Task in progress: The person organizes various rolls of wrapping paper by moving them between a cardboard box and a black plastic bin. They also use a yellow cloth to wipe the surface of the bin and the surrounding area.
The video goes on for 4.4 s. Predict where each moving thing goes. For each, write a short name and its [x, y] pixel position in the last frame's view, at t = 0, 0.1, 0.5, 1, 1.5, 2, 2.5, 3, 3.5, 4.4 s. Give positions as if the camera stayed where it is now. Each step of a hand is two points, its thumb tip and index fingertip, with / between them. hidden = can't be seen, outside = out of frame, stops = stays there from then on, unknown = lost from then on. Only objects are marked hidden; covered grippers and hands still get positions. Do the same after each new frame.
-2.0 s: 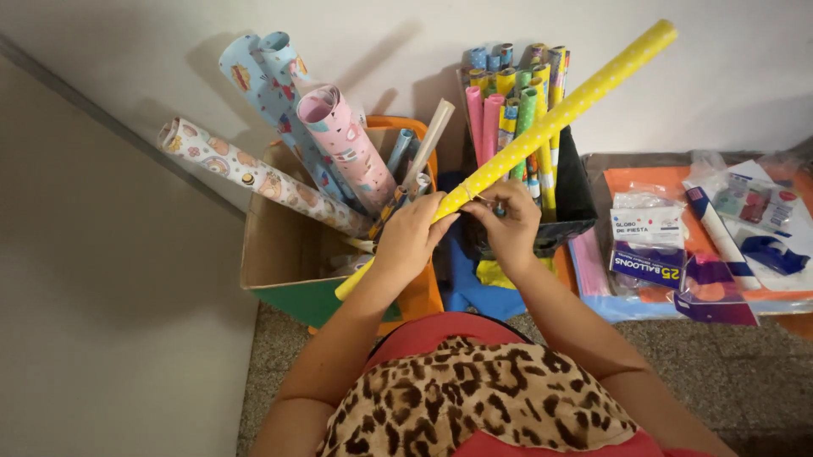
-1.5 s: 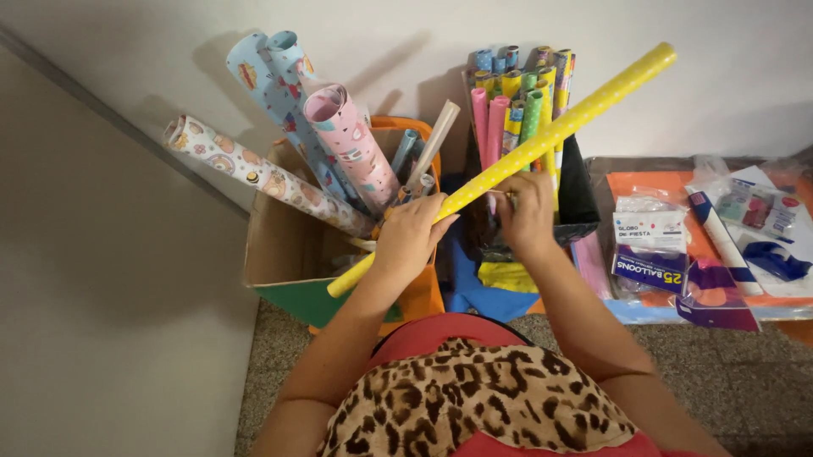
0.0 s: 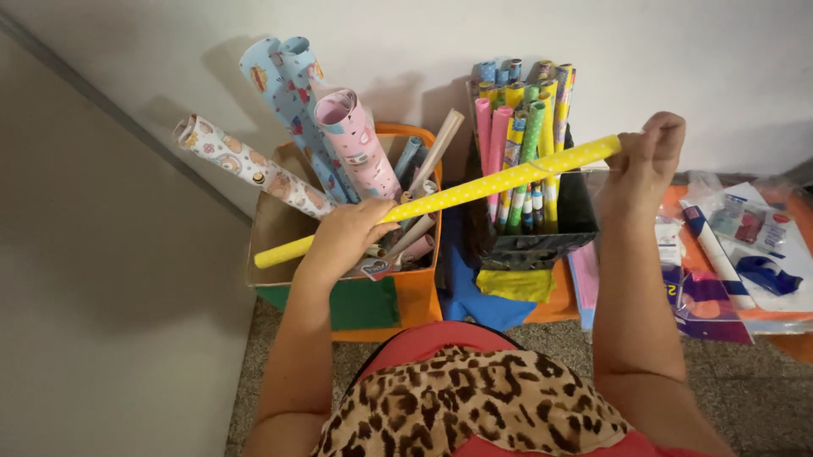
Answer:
yellow polka-dot wrapping paper roll: [441, 201] [444, 203] [465, 226] [448, 229] [410, 241] [400, 225] [410, 226] [384, 226] [403, 229] [410, 241]
left hand: [395, 227]/[395, 206] [398, 229]/[397, 209] [414, 253]/[418, 250] [406, 254]/[404, 251] [463, 241]/[468, 208] [437, 203]/[462, 179] [422, 201]/[447, 174] [417, 212]/[430, 171] [433, 221]/[434, 181] [447, 230]/[442, 186]
right hand: [656, 131]/[649, 134] [641, 123]/[648, 129] [690, 131]/[675, 141] [597, 178]/[611, 175] [506, 238]/[507, 211] [506, 191]/[516, 173] [503, 181]/[510, 185] [491, 192]/[501, 174] [488, 193]/[504, 181] [492, 181]/[493, 189]

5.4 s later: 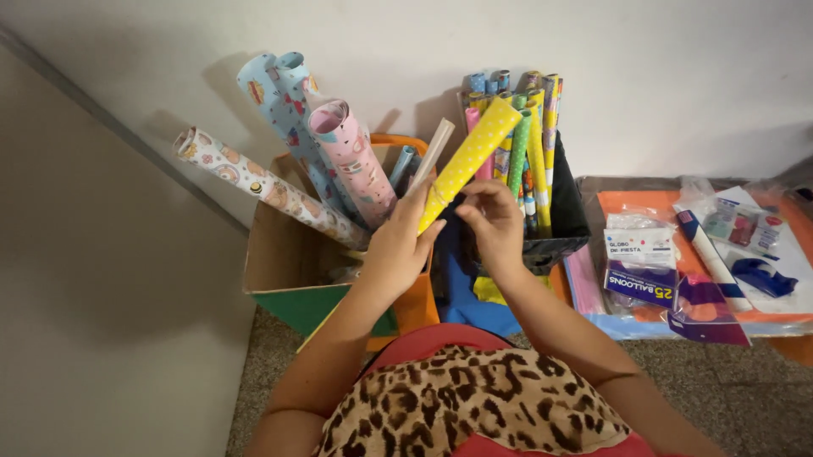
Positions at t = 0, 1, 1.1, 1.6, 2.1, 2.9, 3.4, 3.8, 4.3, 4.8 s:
yellow polka-dot wrapping paper roll: [409, 228] [455, 184] [441, 182] [462, 184] [558, 164] [623, 128] [543, 155] [529, 161] [523, 171] [523, 171]
left hand: [446, 223]/[429, 173] [451, 220]/[428, 170] [479, 225]/[457, 157] [443, 214]/[431, 170] [439, 211]/[430, 164] [515, 212]/[525, 164] [504, 211]/[511, 165] [494, 208]/[502, 166] [399, 199]/[390, 198] [346, 229]/[338, 226]
right hand: [456, 205]/[466, 191] [547, 153]/[550, 154] [538, 157]/[542, 158] [568, 159]/[571, 158] [661, 136]/[676, 127] [609, 112]/[631, 95] [523, 154]/[536, 148] [511, 164]/[528, 149] [452, 174]/[463, 145] [389, 195]/[388, 189]

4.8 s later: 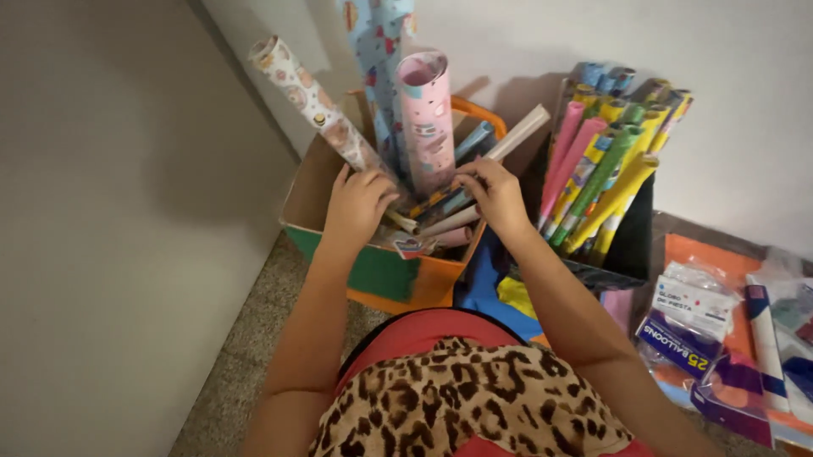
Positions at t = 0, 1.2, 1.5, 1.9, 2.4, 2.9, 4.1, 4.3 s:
thin yellow paper roll with white label: [401, 221] [463, 194] [467, 186] [477, 199] [505, 199] [470, 184] [549, 204] [626, 226]
left hand: [398, 197]/[391, 192] [415, 221]/[410, 175] [442, 200]/[436, 180] [458, 206]/[458, 190] [391, 189]/[393, 167] [341, 162]/[333, 146] [342, 141]/[343, 134] [377, 140]/[378, 135]
right hand: [455, 178]/[455, 171] [527, 185]/[535, 165] [618, 177]/[652, 160] [507, 203]/[504, 185] [542, 218]/[543, 192] [601, 228]/[610, 204] [743, 228]/[746, 225] outside

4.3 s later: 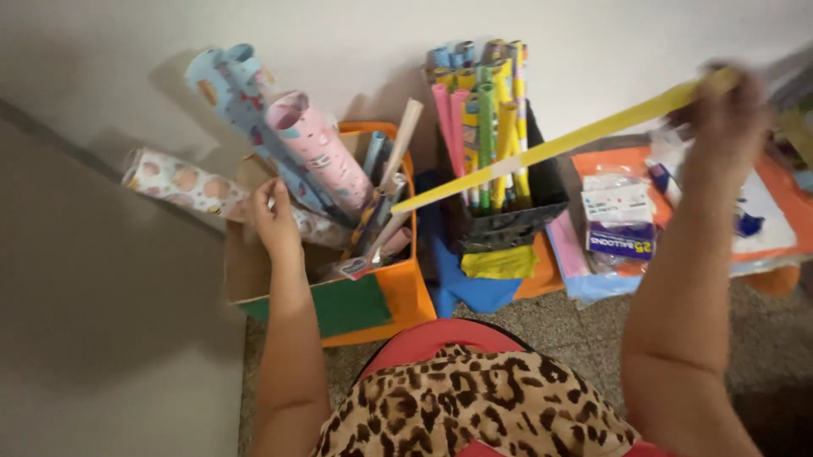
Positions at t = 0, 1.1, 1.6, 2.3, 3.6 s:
yellow cloth: [499, 263] [499, 263] [499, 263] [499, 263] [543, 239]
left hand: [277, 185]/[278, 180] [415, 164]/[406, 155] [455, 171]/[447, 145] [481, 255]/[476, 232] [509, 233]/[530, 241]
right hand: [708, 83]/[707, 71] [519, 124]/[525, 106] [528, 153]/[573, 99] [521, 254]/[549, 218] [541, 251]/[539, 227]

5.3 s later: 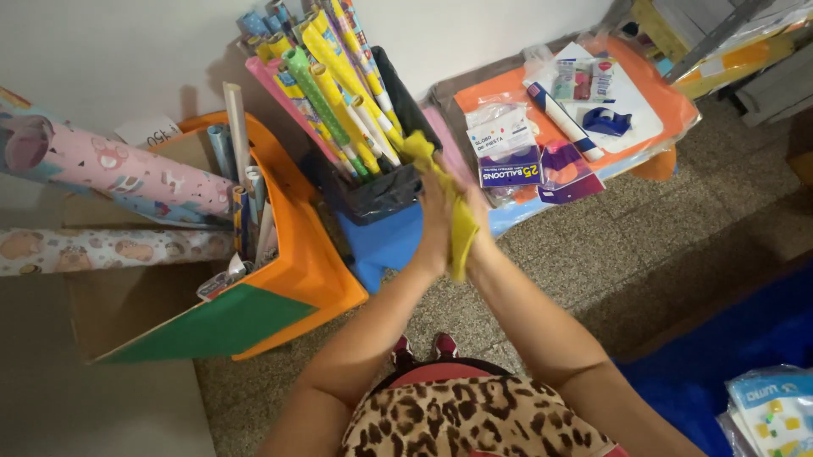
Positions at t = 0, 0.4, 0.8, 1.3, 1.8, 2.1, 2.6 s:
yellow cloth: [451, 207] [436, 207] [410, 207] [421, 230] [411, 227] [404, 218] [406, 218]
left hand: [444, 204]/[438, 173] [418, 188]/[406, 175] [427, 188]/[407, 173] [410, 238]/[401, 222] [379, 229]/[372, 226] [384, 226]/[356, 211] [400, 250]/[384, 225]
right hand: [456, 179]/[438, 159] [434, 185]/[423, 168] [386, 243]/[399, 210] [429, 213]/[430, 204] [436, 213]/[443, 204] [428, 217]/[435, 194] [425, 250]/[418, 213]

